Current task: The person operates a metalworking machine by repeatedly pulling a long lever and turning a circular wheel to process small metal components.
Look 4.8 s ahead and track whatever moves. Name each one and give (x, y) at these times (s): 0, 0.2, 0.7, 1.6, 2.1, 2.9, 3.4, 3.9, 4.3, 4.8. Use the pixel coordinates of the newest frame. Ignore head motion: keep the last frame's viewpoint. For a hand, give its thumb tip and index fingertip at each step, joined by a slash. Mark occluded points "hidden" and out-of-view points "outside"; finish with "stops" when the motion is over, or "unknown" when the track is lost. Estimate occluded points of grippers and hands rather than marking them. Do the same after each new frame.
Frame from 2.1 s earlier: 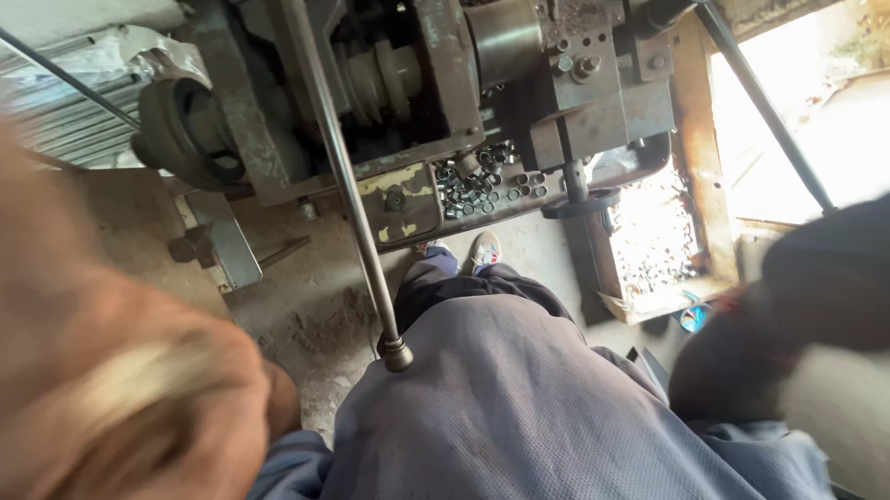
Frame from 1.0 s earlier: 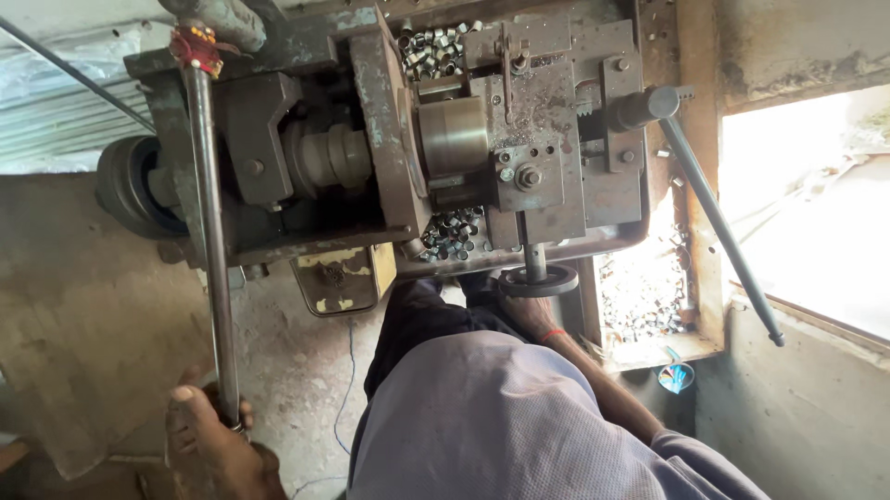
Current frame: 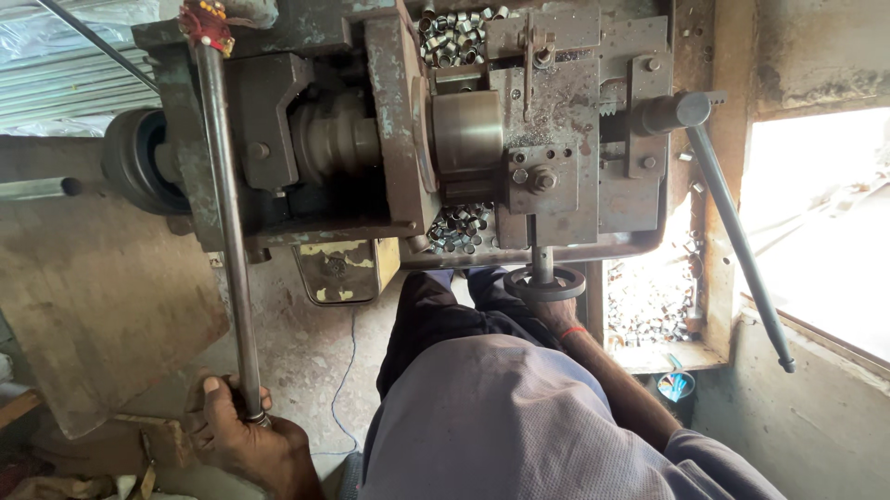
long steel lever with red cloth: (231, 229) (240, 223) (379, 174) (404, 140) (275, 191) (310, 184) (291, 189) (246, 200) (242, 197) (232, 227)
black metal handwheel: (545, 282) (545, 285) (587, 334) (588, 313) (533, 275) (576, 255) (562, 249) (559, 256) (561, 258) (570, 251)
left hand: (229, 386)/(250, 386) (227, 388)/(226, 369) (304, 302)/(293, 291) (333, 266)/(323, 255) (255, 337)/(247, 333) (306, 319)/(293, 314) (292, 330)/(278, 327) (148, 372)/(174, 369) (171, 389)/(154, 372) (134, 408)/(149, 397)
right hand: (509, 285)/(529, 276) (508, 285)/(528, 289) (552, 323)/(557, 323) (598, 328)/(575, 338) (528, 299)/(525, 289) (555, 273)/(541, 258) (542, 264)/(534, 254) (539, 271)/(531, 263) (537, 270)/(535, 269) (522, 264)/(528, 280)

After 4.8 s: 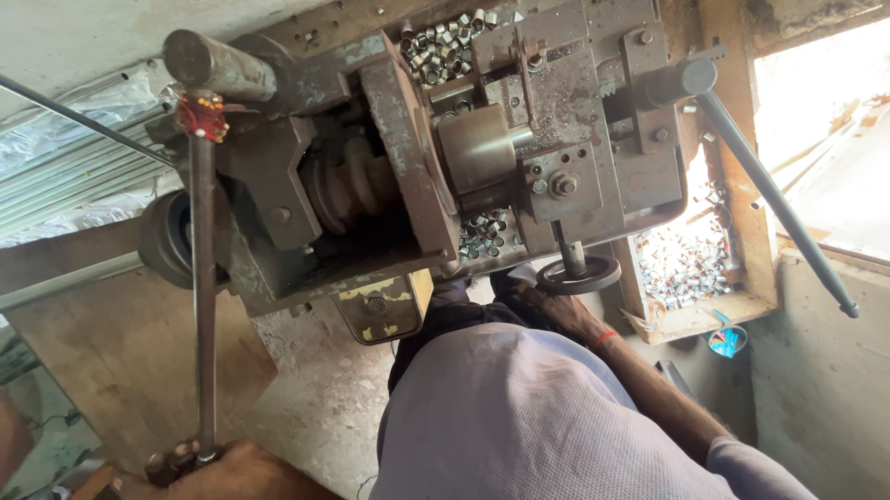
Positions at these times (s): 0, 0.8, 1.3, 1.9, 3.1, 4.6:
long steel lever with red cloth: (204, 285) (200, 258) (209, 265) (216, 255) (210, 252) (207, 249)
left hand: (118, 486)/(136, 465) (159, 433)/(124, 426) (112, 445)/(117, 418) (113, 417)/(132, 405) (142, 414)/(116, 406) (111, 415)/(114, 405)
right hand: (524, 289)/(531, 299) (589, 309)/(580, 311) (544, 307)/(545, 314) (604, 302)/(607, 317) (572, 292)/(553, 310) (641, 281)/(590, 308)

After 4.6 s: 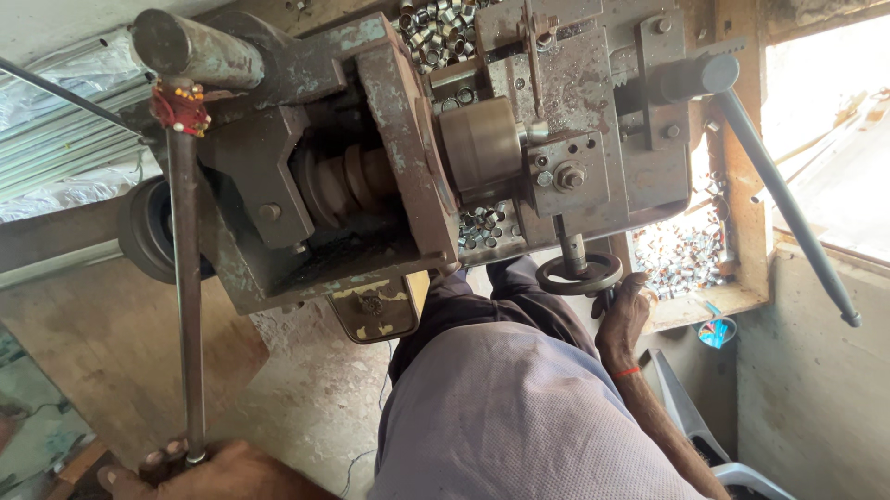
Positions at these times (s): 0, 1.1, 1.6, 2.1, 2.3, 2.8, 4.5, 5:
long steel lever with red cloth: (188, 282) (199, 298) (220, 291) (200, 291) (196, 295) (194, 294) (209, 295) (196, 288)
left hand: (116, 478)/(117, 463) (190, 462)/(145, 475) (229, 447)/(173, 463) (150, 469)/(125, 460) (168, 460)/(126, 463) (159, 464)/(114, 470) (195, 462)/(150, 480) (119, 478)/(129, 454)
right hand: (647, 276)/(592, 298) (586, 285)/(585, 272) (584, 279)/(592, 260) (596, 292)/(592, 298) (555, 291)/(558, 281) (615, 282)/(583, 309) (579, 285)/(578, 268) (589, 276)/(589, 268)

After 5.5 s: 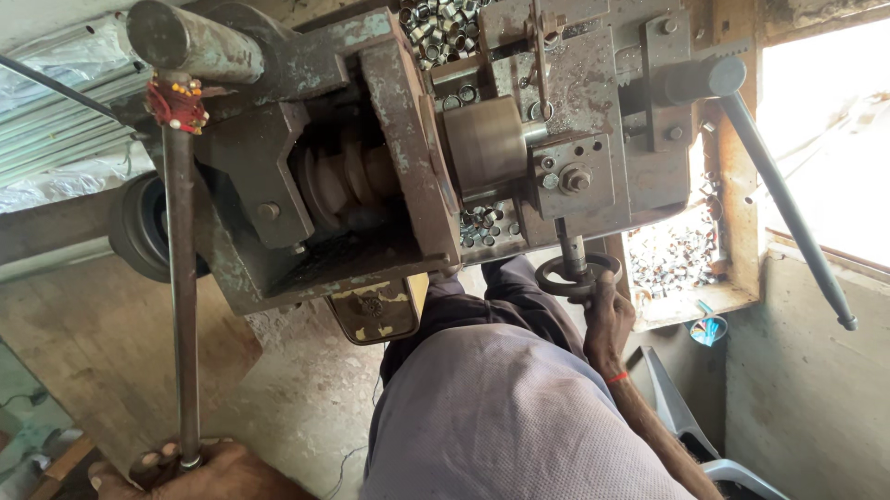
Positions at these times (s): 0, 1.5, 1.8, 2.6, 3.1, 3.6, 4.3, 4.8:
left hand: (98, 472)/(118, 452) (177, 462)/(131, 485) (117, 476)/(137, 456) unknown
right hand: (612, 277)/(579, 302) (561, 280)/(561, 274) (543, 292)/(547, 286) (615, 280)/(583, 302) (635, 274)/(600, 296) (572, 273)/(570, 270) (547, 282)/(550, 280) (549, 296)/(544, 299)

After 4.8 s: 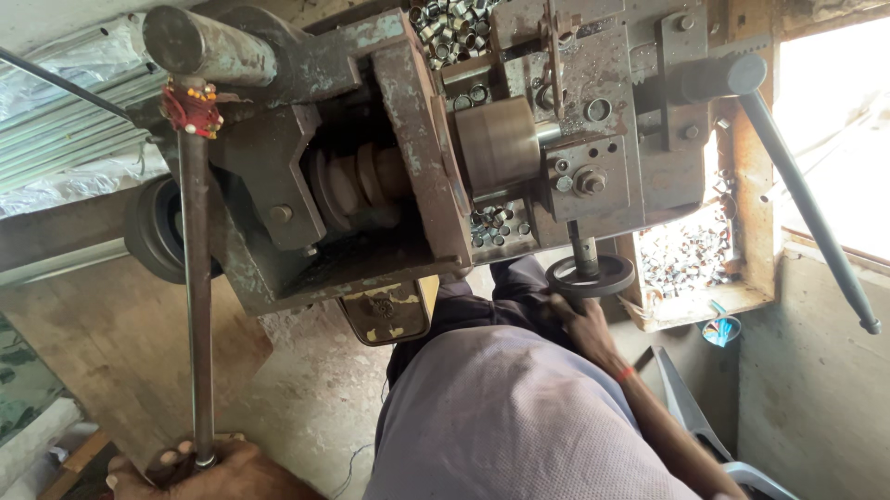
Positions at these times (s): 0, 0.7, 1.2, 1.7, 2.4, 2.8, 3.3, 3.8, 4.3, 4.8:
left hand: (101, 478)/(136, 447) (121, 465)/(137, 440) (114, 465)/(135, 449) (142, 459)/(164, 442) (117, 479)/(124, 462) (136, 466)/(131, 455) (112, 468)/(125, 457) (115, 475)/(130, 457) (145, 472)/(137, 450) (155, 454)/(142, 438)
right hand: (556, 296)/(551, 299) (645, 278)/(604, 302) (557, 297)/(561, 305) (553, 306)/(551, 306) (606, 278)/(603, 273) (599, 283)/(585, 310) (641, 279)/(602, 301) (597, 285)/(583, 306) (587, 303)/(573, 313) (539, 293)/(551, 298)

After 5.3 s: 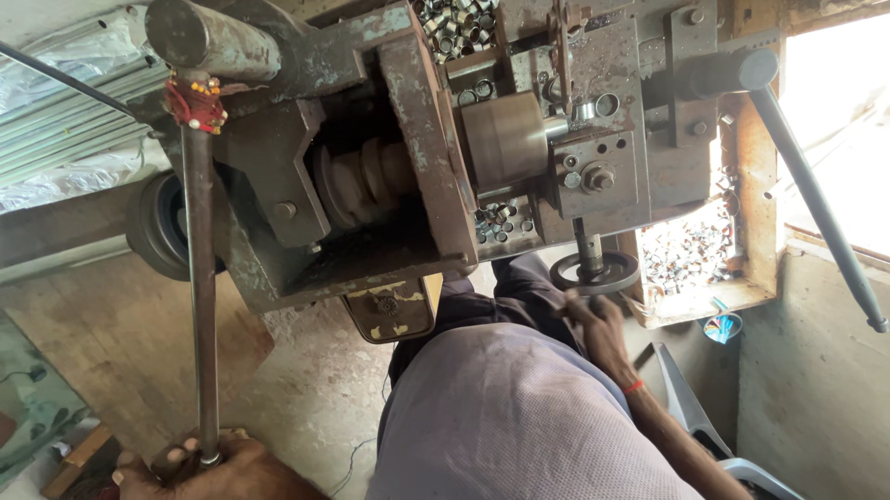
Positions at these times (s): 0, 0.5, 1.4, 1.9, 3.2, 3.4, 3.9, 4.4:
left hand: (159, 456)/(146, 437) (168, 455)/(135, 453) (138, 444)/(162, 433) (168, 454)/(148, 459) (168, 461)/(167, 451) (165, 461)/(166, 449) (158, 464)/(163, 448) (152, 472)/(161, 449)
right hand: (575, 294)/(567, 314) (641, 273)/(611, 304) (617, 287)/(606, 285) (572, 276)/(573, 271) (647, 264)/(613, 296) (648, 264)/(614, 298) (558, 276)/(561, 268) (563, 283)/(569, 270)

